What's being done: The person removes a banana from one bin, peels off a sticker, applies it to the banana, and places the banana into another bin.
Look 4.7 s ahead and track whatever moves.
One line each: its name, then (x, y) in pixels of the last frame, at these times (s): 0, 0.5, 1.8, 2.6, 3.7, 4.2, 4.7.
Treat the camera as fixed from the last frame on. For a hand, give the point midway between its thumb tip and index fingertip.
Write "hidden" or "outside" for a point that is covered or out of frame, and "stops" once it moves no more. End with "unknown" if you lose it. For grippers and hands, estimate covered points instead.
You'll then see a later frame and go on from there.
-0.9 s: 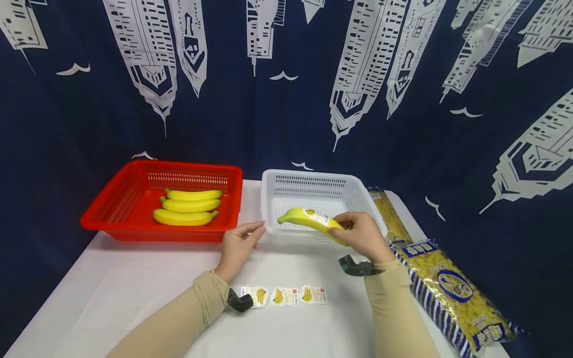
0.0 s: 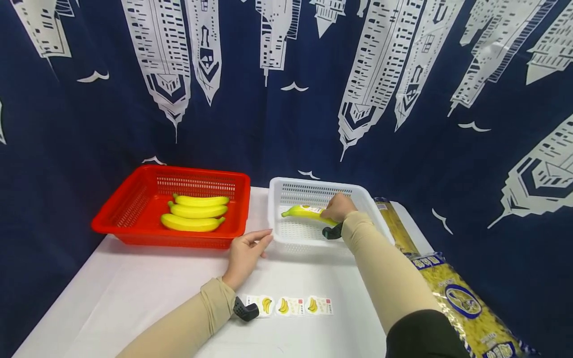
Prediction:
left hand: (278, 234) (279, 234) (279, 234) (254, 202) (178, 175) (179, 203) unknown
right hand: (332, 217) (327, 218) (322, 206) (312, 192) (240, 235) stops

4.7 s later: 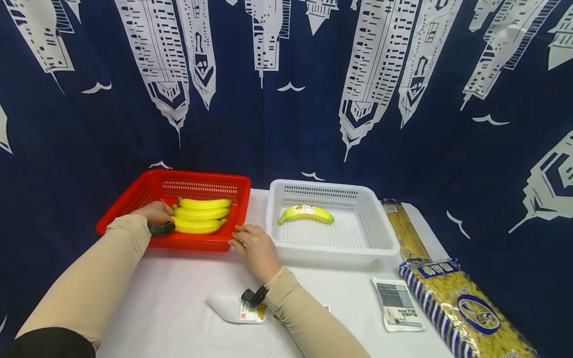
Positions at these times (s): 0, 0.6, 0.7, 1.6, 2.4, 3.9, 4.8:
yellow banana with green tips: (197, 227) (201, 227) (201, 227) (199, 221) (212, 209) (254, 289) (254, 291)
right hand: (236, 239) (236, 238) (236, 238) (236, 238) (239, 234) (299, 268) (298, 276)

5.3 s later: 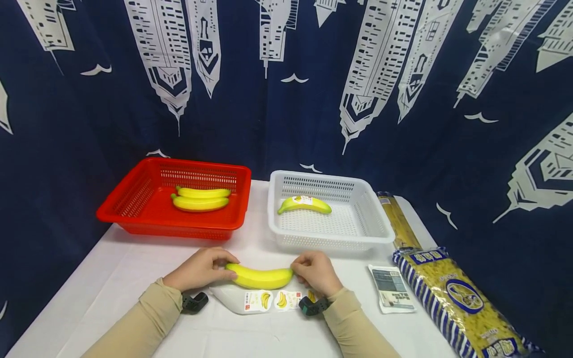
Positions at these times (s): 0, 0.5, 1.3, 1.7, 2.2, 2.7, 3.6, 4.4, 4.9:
white sticker backing strip: (273, 300) (272, 302) (274, 297) (280, 291) (285, 282) (284, 273) (280, 274) (281, 270) (279, 267)
white sticker with banana picture: (258, 300) (258, 300) (264, 296) (269, 288) (273, 274) (276, 267) (272, 270) stops
left hand: (245, 271) (240, 281) (246, 289) (250, 275) (261, 254) (279, 276) (276, 274) (273, 273) (271, 271)
right hand: (298, 268) (298, 267) (280, 276) (288, 284) (296, 281) (290, 273) (277, 276) (278, 276) (290, 269)

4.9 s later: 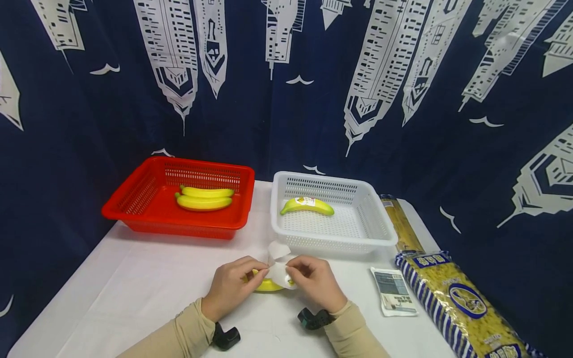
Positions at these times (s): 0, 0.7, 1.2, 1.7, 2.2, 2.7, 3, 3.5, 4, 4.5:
white sticker backing strip: (281, 267) (284, 265) (292, 260) (302, 256) (302, 255) (310, 259) stops
white sticker with banana picture: (273, 266) (272, 265) (272, 265) (276, 268) (272, 263) (277, 270) (272, 271) (269, 272) (264, 278) (263, 278)
left hand: (274, 271) (271, 269) (268, 267) (268, 267) (268, 269) (272, 275) (268, 268) (266, 271) (261, 276) (259, 279)
right hand: (292, 269) (300, 266) (312, 259) (322, 254) (319, 252) (290, 264) (287, 267) (283, 269) (278, 277) (275, 278)

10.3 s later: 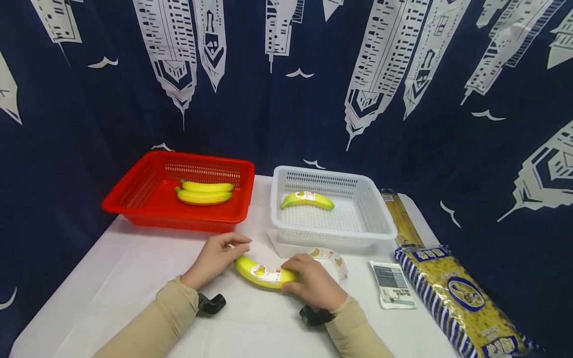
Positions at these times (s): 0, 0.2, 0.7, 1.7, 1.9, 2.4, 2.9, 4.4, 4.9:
yellow banana with green tips: (266, 275) (279, 278) (331, 248) (310, 212) (309, 213) (304, 208) stops
white sticker with banana picture: (266, 273) (280, 276) (333, 246) (311, 209) (311, 211) (306, 205) stops
left hand: (257, 248) (262, 235) (283, 224) (284, 226) (284, 226) (283, 227) (284, 226) (203, 150) (187, 163)
right hand: (287, 280) (302, 282) (352, 254) (330, 213) (329, 215) (324, 212) (325, 212) (255, 213) (244, 223)

